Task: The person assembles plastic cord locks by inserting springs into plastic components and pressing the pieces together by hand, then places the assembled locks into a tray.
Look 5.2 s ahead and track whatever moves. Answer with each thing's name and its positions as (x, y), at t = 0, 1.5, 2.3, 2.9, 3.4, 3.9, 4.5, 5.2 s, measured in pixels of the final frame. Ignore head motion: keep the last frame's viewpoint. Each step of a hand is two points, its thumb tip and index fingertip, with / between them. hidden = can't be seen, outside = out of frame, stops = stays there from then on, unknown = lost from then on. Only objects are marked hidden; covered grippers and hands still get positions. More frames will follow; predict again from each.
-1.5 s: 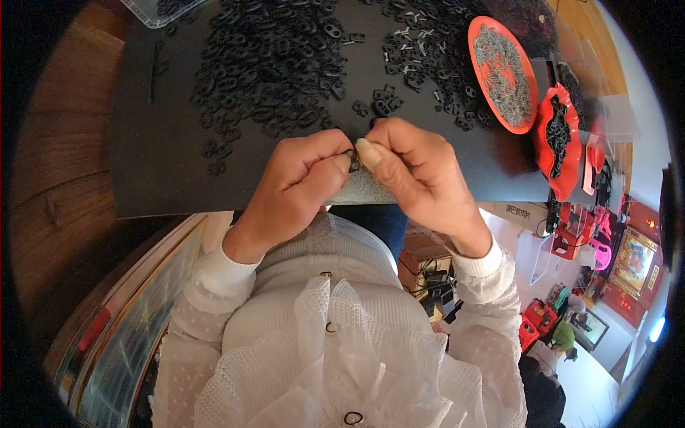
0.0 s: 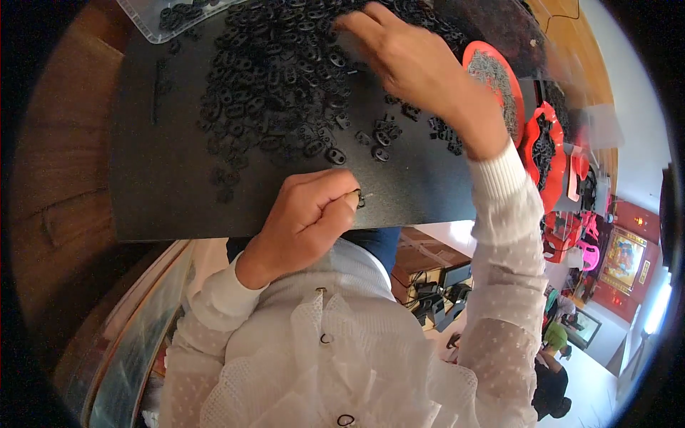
black plastic cord lock plunger: (360, 198) (362, 202) (362, 201) (362, 201) (362, 200) (353, 181) (361, 182) (371, 192)
black oval cord lock housing: hidden hidden hidden hidden hidden hidden (381, 157) (391, 169)
left hand: (348, 198)/(340, 205) (347, 206)/(345, 209) (350, 203)/(343, 209) (349, 205)/(344, 208) (350, 202)/(345, 206) (346, 186)/(360, 180) (349, 186)/(366, 189) (361, 192)/(357, 206)
right hand: (372, 49)/(355, 31) (370, 35)/(360, 20) (378, 41)/(369, 27) (373, 25)/(369, 20) (355, 27)/(357, 20) (338, 132)/(326, 134) (386, 159)/(386, 168) (400, 156)/(393, 183)

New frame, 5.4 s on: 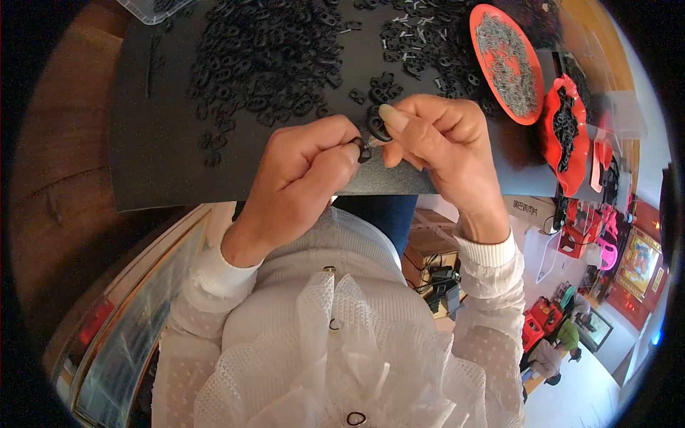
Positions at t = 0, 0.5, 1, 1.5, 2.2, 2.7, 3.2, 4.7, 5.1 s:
black plastic cord lock plunger: (361, 150) (351, 145) (338, 145) (337, 133) (344, 162) (346, 169) (350, 162) hidden hidden
black oval cord lock housing: (379, 124) (372, 124) (367, 129) (357, 137) (383, 148) (371, 164) (363, 161) (358, 136) (363, 154)
left hand: (349, 152)/(347, 167) (338, 148)/(342, 164) (326, 148)/(333, 160) (321, 136)/(338, 135) (330, 154)/(330, 178) (334, 165)/(333, 187) (335, 167)/(343, 174) (335, 137)/(347, 161) (343, 138)/(346, 168)
right hand: (388, 111)/(383, 144) (378, 111)/(378, 144) (370, 120)/(377, 143) (358, 155)/(372, 150) (373, 116)/(395, 141) (357, 152)/(376, 156) (346, 152)/(371, 155) (352, 167)/(370, 139) (356, 178)/(380, 151)

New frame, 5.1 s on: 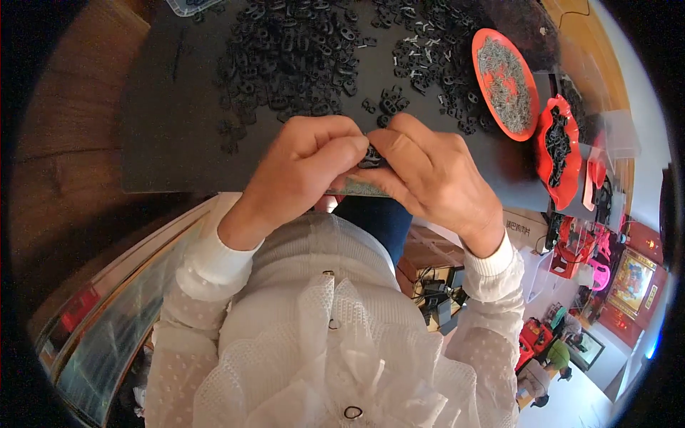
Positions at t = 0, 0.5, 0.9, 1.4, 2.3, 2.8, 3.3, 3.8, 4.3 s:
black oval cord lock housing: (371, 156) (374, 156) (368, 160) (377, 168) (442, 192) (452, 187) hidden hidden hidden
left hand: (355, 140)/(355, 168) (353, 143)/(351, 167) (350, 155)/(344, 177) (359, 159)/(349, 181) (422, 214)/(424, 188) (436, 211)/(434, 184) (398, 185)/(374, 191) (384, 179)/(358, 183) (377, 178)/(347, 186)
right hand: (364, 177)/(388, 154) (363, 177)/(383, 148) (355, 181)/(385, 162) (397, 163)/(399, 161) (458, 184)/(447, 203) (470, 181)/(457, 194) (577, 169)/(572, 165) (421, 23)/(411, 11) (389, 18)/(378, 8)

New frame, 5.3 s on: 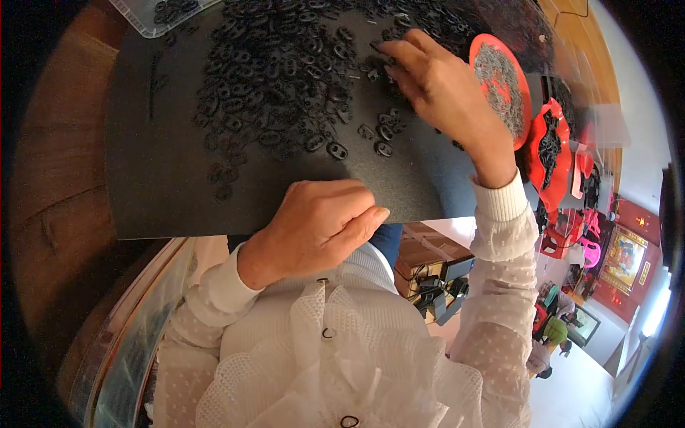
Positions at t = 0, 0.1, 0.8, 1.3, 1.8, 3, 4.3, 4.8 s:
black plastic cord lock plunger: hidden hidden hidden hidden hidden (363, 144) (346, 158) (346, 160)
left hand: (374, 212)/(348, 222) (375, 210)/(349, 220) (368, 191)/(358, 199) (368, 182)/(350, 196) (367, 188)/(351, 198) (367, 158)/(380, 161) (350, 175)/(347, 182) (346, 176)/(336, 188)
right hand: (398, 68)/(391, 54) (385, 53)/(383, 37) (374, 78)/(381, 66) (374, 107)/(381, 92) (385, 66)/(384, 55) (375, 182)/(378, 147) (356, 169)/(365, 155) (362, 168)/(367, 158)

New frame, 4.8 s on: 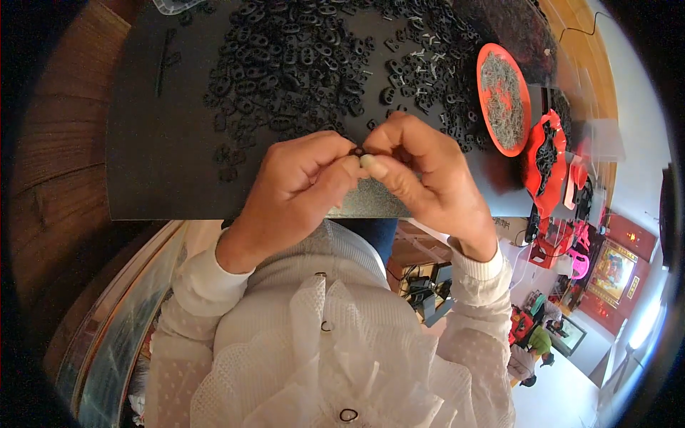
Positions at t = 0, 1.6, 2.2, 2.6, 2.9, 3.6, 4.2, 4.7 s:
black plastic cord lock plunger: (358, 153) (349, 164) (351, 164) (346, 159) (354, 155) (364, 160) (356, 163) (365, 173)
left hand: (357, 168)/(345, 180) (340, 167)/(332, 175) (342, 166)/(333, 176) (336, 164)/(329, 174) (346, 161)/(342, 169) (360, 167)/(354, 175) (355, 170)/(345, 179) (357, 177)/(346, 188)
right hand: (373, 161)/(379, 153) (410, 19)/(402, 13) (399, 22)/(400, 12) (383, 132)/(394, 128) (379, 148)/(385, 152) (380, 143)/(383, 154) (361, 155)/(373, 166) (415, 108)/(423, 109)

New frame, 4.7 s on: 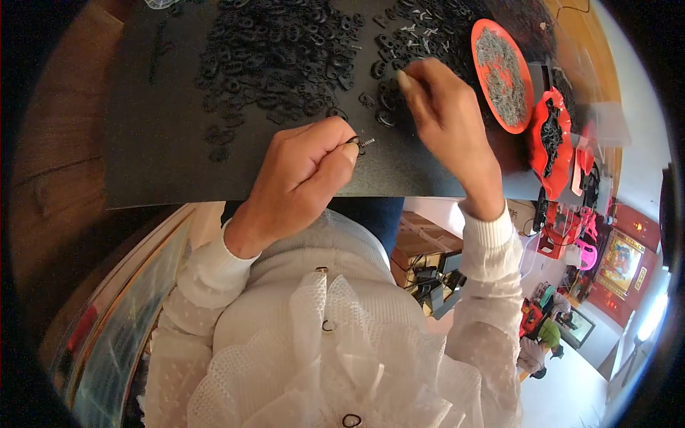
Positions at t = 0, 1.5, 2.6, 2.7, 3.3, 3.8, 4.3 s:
black plastic cord lock plunger: (356, 146) (360, 154) (373, 167) (373, 169) (373, 163) hidden hidden
small metal spring: (368, 142) (370, 150) (384, 161) (385, 164) hidden hidden hidden
black oval cord lock housing: hidden (348, 123) (402, 154) (402, 159) (386, 160) (381, 136) (384, 157)
left hand: (348, 149)/(338, 162) (352, 159)/(358, 160) (362, 163)/(360, 182) (364, 166)/(359, 187) (363, 167)/(345, 176) (366, 148)/(364, 172) (366, 137)/(362, 168)
right hand: (407, 79)/(416, 81) (355, 112)/(353, 126) (408, 141)/(406, 167) (405, 141)/(406, 168) (390, 152)/(399, 167) (376, 159)/(389, 141) (377, 175)/(397, 150)

